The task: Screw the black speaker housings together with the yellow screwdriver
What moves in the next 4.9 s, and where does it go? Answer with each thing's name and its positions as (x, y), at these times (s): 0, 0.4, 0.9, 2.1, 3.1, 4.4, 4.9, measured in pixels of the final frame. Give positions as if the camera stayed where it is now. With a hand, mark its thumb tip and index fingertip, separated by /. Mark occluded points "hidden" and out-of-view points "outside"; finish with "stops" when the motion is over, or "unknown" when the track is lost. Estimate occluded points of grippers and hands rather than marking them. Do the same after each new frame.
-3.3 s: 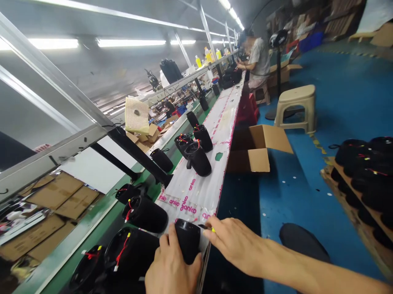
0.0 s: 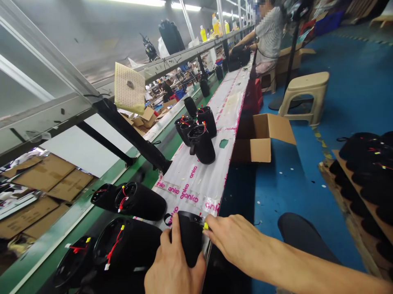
black speaker housing: (190, 237) (191, 237) (192, 239) (166, 233) (170, 232) (174, 229) (194, 231)
yellow and black utility knife: (206, 225) (208, 227) (203, 225) (191, 223) (196, 229) (199, 223) (211, 220)
left hand: (190, 247)/(174, 214) (195, 247)/(173, 217) (195, 253)/(174, 218) (170, 233)/(149, 224) (181, 232)/(147, 226) (185, 229)/(154, 216) (199, 240)/(180, 214)
right hand: (206, 231)/(211, 233) (209, 231)/(213, 234) (218, 238)/(208, 231) (192, 228)/(192, 234) (209, 232)/(201, 239) (207, 222)/(201, 225) (213, 225)/(216, 227)

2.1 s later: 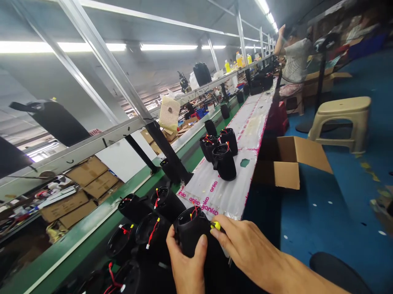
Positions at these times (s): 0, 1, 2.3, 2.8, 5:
black speaker housing: (192, 232) (195, 232) (199, 230) (216, 238) (190, 271)
yellow and black utility knife: (216, 225) (219, 235) (220, 227) (230, 231) hidden
left hand: (197, 231)/(178, 222) (206, 233)/(176, 223) (210, 231)/(182, 216) (220, 247)/(202, 220) (206, 286)/(163, 248)
right hand: (217, 230)/(216, 235) (231, 239)/(224, 242) (230, 229)/(225, 230) (234, 235)/(238, 238) (197, 225)/(189, 216)

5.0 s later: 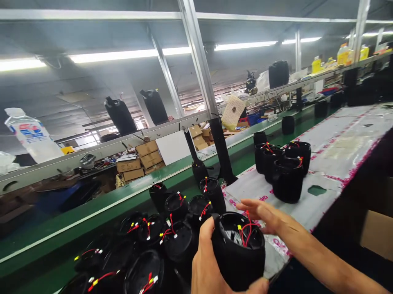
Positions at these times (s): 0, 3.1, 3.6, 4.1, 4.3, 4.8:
black speaker housing: hidden hidden hidden (141, 208) (141, 208) (151, 193)

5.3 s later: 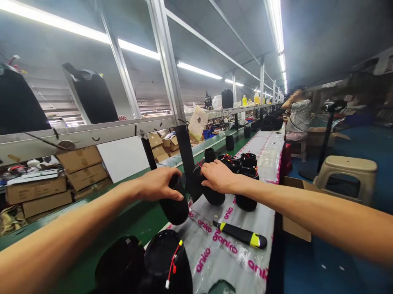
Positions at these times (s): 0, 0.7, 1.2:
black speaker housing: (174, 201) (205, 194) (205, 194)
black speaker housing: (210, 187) (225, 186) (227, 193)
left hand: (184, 197)/(182, 178) (210, 188)/(211, 179) (184, 209)/(187, 186)
right hand: (203, 181)/(201, 173) (219, 179)/(219, 171) (207, 185)/(206, 178)

